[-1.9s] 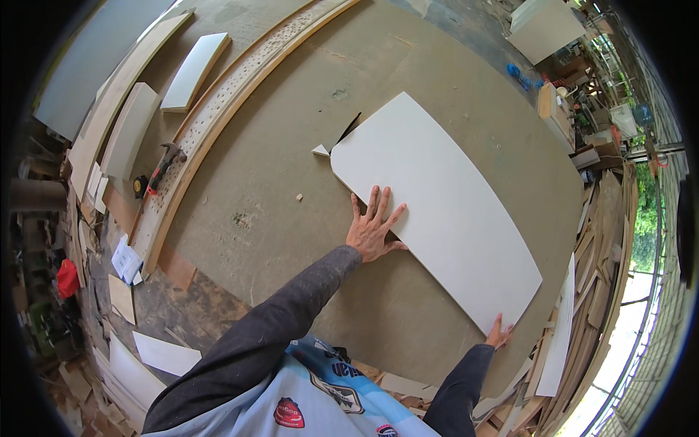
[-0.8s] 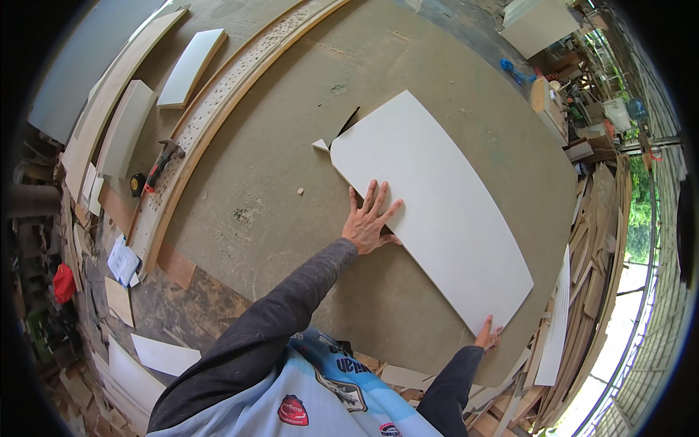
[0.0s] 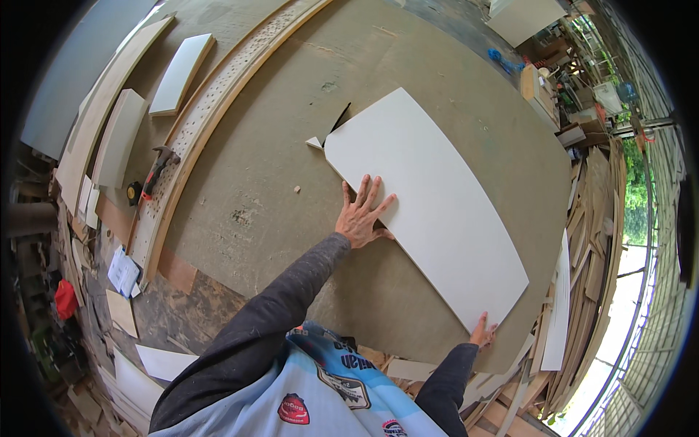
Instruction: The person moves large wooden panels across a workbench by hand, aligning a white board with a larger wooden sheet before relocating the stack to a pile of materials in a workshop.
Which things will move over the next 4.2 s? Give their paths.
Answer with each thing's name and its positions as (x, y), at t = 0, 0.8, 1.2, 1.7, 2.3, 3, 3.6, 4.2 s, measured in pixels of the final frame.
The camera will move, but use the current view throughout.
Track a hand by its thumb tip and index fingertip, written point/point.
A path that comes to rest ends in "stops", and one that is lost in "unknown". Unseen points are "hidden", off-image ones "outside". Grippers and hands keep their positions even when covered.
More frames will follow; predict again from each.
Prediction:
large white laminated panel: (434, 203) (433, 206) (432, 208) (431, 209) (431, 211) (428, 214) (429, 217) (428, 220)
right hand: (484, 314)/(497, 324) (480, 319)/(492, 330) (478, 320)/(490, 331) (476, 323)/(488, 333) (471, 328)/(483, 341) (466, 333)/(478, 346) (462, 335)/(474, 349) (461, 338)/(471, 351)

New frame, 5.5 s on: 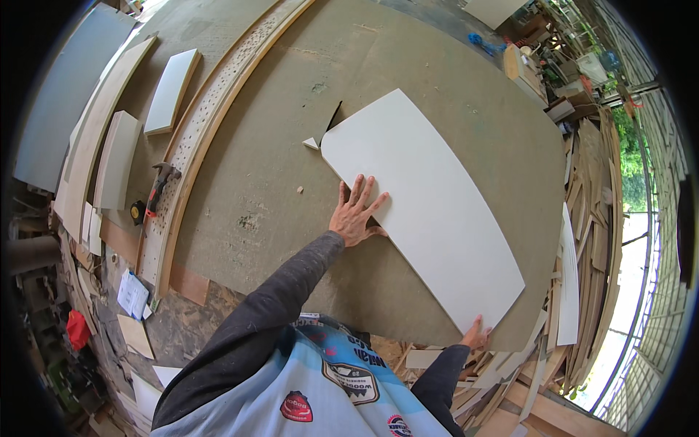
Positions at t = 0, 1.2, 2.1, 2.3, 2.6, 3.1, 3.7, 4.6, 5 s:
large white laminated panel: (430, 205) (429, 209) (430, 213) (430, 213) (430, 213) (430, 217) (429, 220) (426, 226) (425, 227)
right hand: (479, 316)/(490, 326) (471, 324)/(481, 337) (466, 328)/(476, 341) (467, 328)/(477, 340) (467, 329)/(477, 340) (464, 333)/(473, 345) (459, 337)/(469, 349) (449, 345)/(460, 359) (442, 350)/(451, 364)

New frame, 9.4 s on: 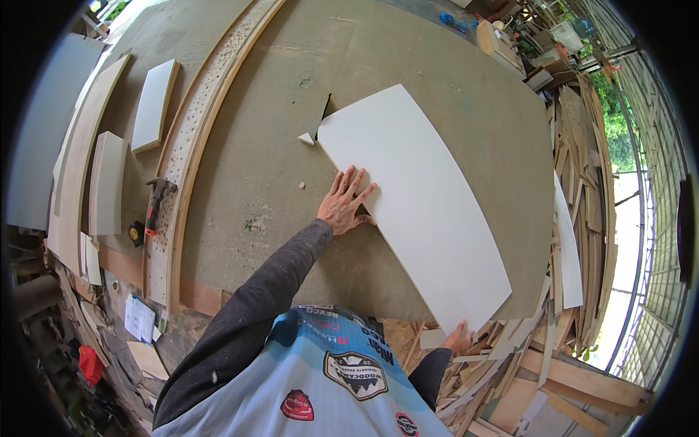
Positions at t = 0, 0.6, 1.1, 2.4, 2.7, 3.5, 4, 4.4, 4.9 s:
large white laminated panel: (422, 204) (423, 204) (421, 206) (421, 208) (421, 210) (420, 212) (419, 214) stops
right hand: (464, 320)/(472, 331) (463, 320)/(472, 331) (459, 324)/(469, 335) (455, 327)/(465, 339) (454, 328)/(465, 339) (446, 334)/(458, 344) (444, 337)/(455, 346) (441, 340)/(453, 348) (435, 345)/(445, 355)

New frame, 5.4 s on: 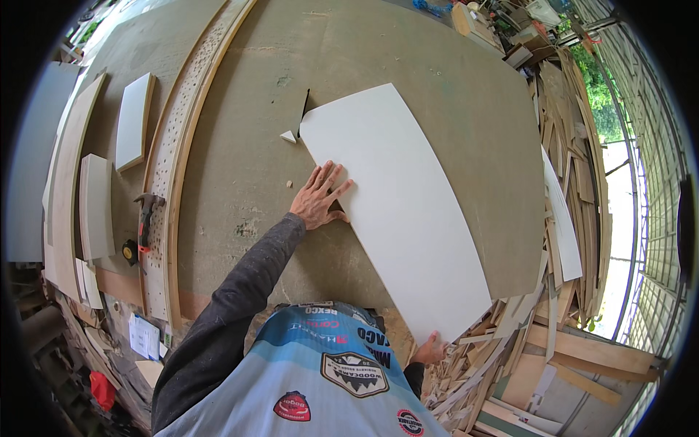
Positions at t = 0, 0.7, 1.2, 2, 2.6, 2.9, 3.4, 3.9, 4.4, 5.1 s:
large white laminated panel: (404, 208) (404, 207) (402, 208) (401, 210) (401, 210) (401, 211) (400, 208) (420, 218) (433, 230) (462, 230)
right hand: (435, 331)/(445, 341) (431, 333)/(441, 344) (428, 334)/(440, 345) (431, 335)/(442, 344) (429, 337)/(439, 347) (427, 338)/(437, 349) (424, 338)/(436, 350) (463, 331)/(469, 337) (456, 305)/(460, 324) (498, 287)/(499, 305)

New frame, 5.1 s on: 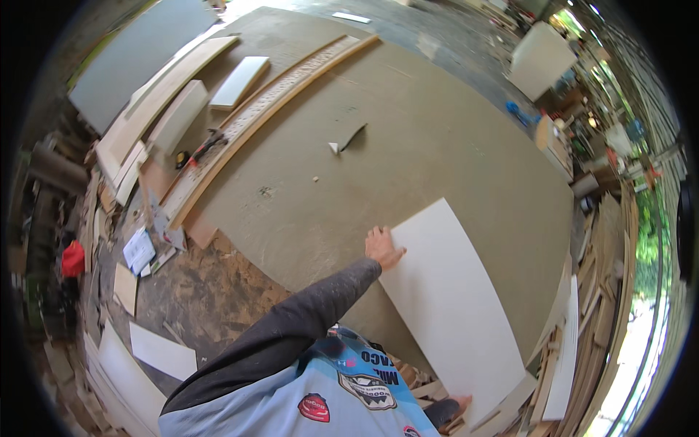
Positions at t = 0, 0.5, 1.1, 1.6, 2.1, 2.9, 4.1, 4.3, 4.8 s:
large white laminated panel: (454, 311) (440, 328) (312, 259) (159, 177) (168, 117) (174, 100) stops
large bare plywood panel: (155, 96) (155, 96) (155, 96) (155, 96) (155, 96) (155, 96) (142, 123) (138, 131) (83, 125)
left hand: (403, 250)/(385, 232) (385, 267)/(361, 275) (194, 264)/(203, 278) (119, 271)/(130, 265) (128, 189)/(136, 186) (130, 186)/(141, 187) (103, 175)/(110, 169) (98, 188)/(105, 184) (74, 221)/(81, 213)
right hand: (468, 390)/(461, 410) (479, 378)/(478, 393) (478, 322)/(473, 311) (243, 164)/(257, 154) (255, 87)/(259, 89) (263, 98)/(266, 101) (144, 136)/(145, 143) (145, 133)/(149, 144) (93, 135)/(98, 143)

